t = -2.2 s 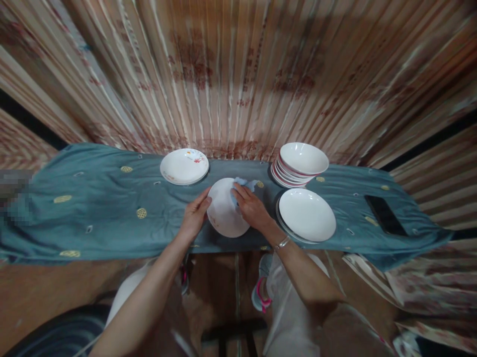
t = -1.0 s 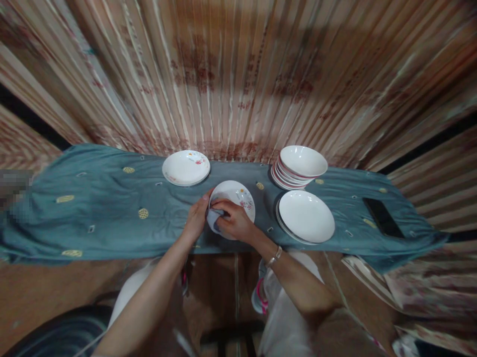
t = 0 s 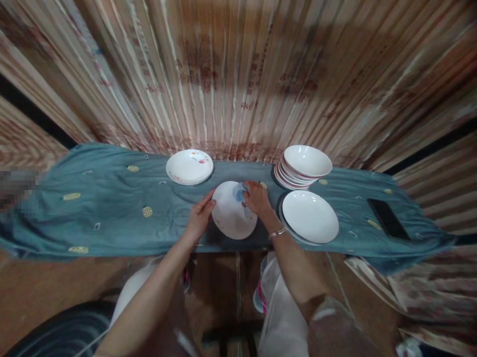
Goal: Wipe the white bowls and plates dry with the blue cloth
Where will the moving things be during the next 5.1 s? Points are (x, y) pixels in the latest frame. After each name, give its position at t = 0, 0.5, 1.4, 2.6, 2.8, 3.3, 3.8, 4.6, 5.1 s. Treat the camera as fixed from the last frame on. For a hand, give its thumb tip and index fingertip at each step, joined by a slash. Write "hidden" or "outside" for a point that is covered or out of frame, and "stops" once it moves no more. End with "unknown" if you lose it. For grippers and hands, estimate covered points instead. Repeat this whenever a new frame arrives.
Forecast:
white floral plate: (235, 210) (230, 204) (230, 198) (224, 199) (223, 199) (219, 195) (221, 200) stops
blue cloth: (241, 192) (244, 195) (251, 185) (242, 187) (244, 184) (261, 171) (226, 179) (223, 179) (227, 188)
right hand: (246, 192)/(243, 187) (250, 195)/(251, 194) (255, 185)/(256, 185) (246, 187)/(249, 187) (249, 185)/(250, 186) (268, 176)/(260, 162) (223, 195)/(221, 174) (218, 194)/(213, 177) (229, 189)/(225, 171)

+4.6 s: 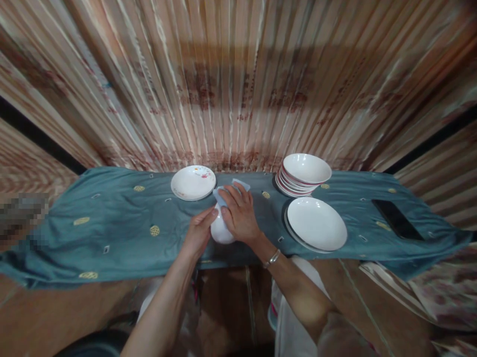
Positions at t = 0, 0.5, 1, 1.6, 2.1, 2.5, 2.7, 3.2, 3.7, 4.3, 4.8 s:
blue cloth: (227, 193) (232, 202) (235, 204) (236, 205) (236, 206) (236, 207) (238, 210) (239, 220) (235, 216) (222, 219) (219, 219)
left hand: (221, 212)/(224, 207) (220, 212)/(223, 209) (218, 210)/(220, 208) (211, 206)/(209, 206) (205, 205)/(207, 201) (202, 206)/(204, 198) (201, 206)/(203, 198) (198, 208)/(201, 200) (202, 211)/(209, 204) stops
right hand: (224, 209)/(218, 192) (234, 202)/(229, 185) (239, 200)/(237, 185) (238, 207)/(238, 193) (237, 211)/(239, 197) (238, 212)/(238, 199) (238, 215)/(239, 202) (233, 233)/(237, 210) (226, 240)/(224, 219) (218, 242)/(209, 227) (214, 241)/(204, 227)

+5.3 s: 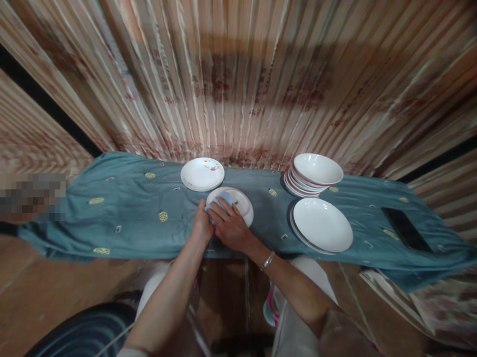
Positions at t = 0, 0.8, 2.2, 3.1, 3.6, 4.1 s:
blue cloth: (222, 203) (224, 194) (234, 184) (237, 192) (243, 195) (247, 197)
left hand: (205, 201)/(215, 197) (209, 194)/(218, 197) (226, 207)/(228, 201) stops
right hand: (214, 227)/(207, 211) (216, 214)/(209, 201) (234, 191)/(225, 184) (239, 185)/(230, 181) (245, 186)/(238, 181) (251, 189)/(244, 186)

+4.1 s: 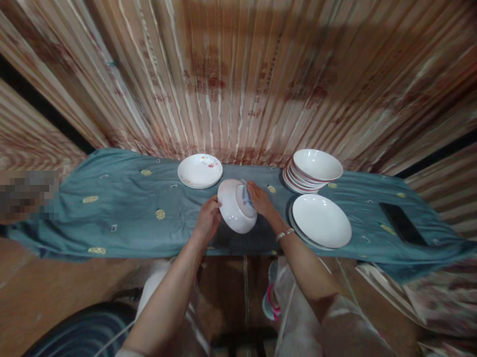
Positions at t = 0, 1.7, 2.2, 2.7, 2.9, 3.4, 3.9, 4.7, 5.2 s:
blue cloth: (246, 194) (254, 213) (252, 218) (250, 223) (249, 223) (245, 219) (241, 217) (240, 203) (240, 205)
right hand: (249, 186)/(243, 183) (256, 209)/(253, 208) (255, 209)/(253, 214) (251, 214)/(249, 213) (251, 216)/(248, 214) (247, 218)/(245, 213) (243, 217)/(239, 207) (238, 210)/(236, 192) (240, 202)/(238, 188)

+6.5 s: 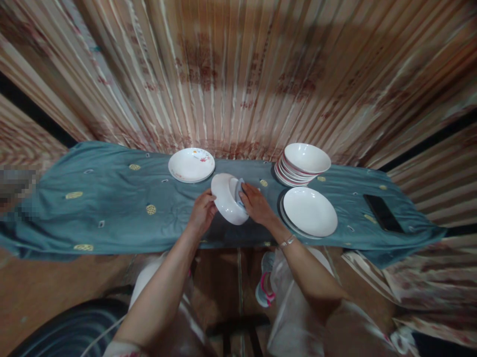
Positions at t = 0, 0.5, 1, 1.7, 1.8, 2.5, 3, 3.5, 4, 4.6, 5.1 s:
blue cloth: (239, 193) (242, 196) (245, 206) (241, 212) (240, 212) (235, 207) (235, 202) (233, 197) (236, 192) (241, 195) (246, 209)
right hand: (240, 194)/(239, 185) (242, 196)/(241, 190) (244, 200)/(247, 204) (241, 202)/(246, 209) (241, 202)/(245, 209) (235, 203)/(237, 203) (234, 202)/(231, 192) (233, 199)/(231, 184) (236, 195)/(236, 183) (243, 196)/(241, 188) (245, 202)/(246, 205)

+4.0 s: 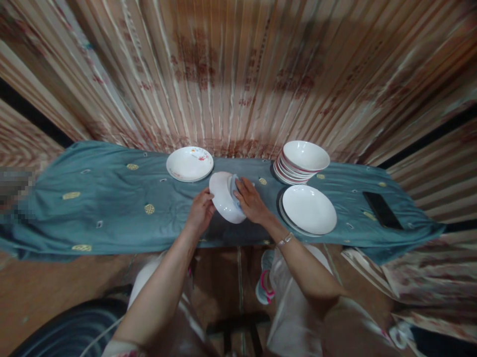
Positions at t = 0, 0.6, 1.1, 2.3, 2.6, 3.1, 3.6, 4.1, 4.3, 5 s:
blue cloth: (235, 190) (240, 193) (245, 207) (226, 194) (225, 191) (227, 176) (239, 185) (243, 192) (246, 193) (244, 203)
left hand: (215, 197)/(217, 190) (215, 197)/(217, 191) (215, 196)/(217, 190) (218, 197)/(219, 191) (220, 197)/(222, 193) (220, 195)/(222, 192) (216, 193)/(217, 190) (213, 192)/(214, 188) (212, 191)/(213, 187) (221, 188)/(222, 184)
right hand: (234, 194)/(235, 181) (241, 195)/(240, 187) (244, 200)/(244, 204) (228, 201)/(223, 185) (228, 191)/(223, 176) (228, 169)/(222, 171) (241, 176)/(238, 188) (245, 189)/(243, 194) (249, 192)/(245, 187) (240, 214)/(242, 191)

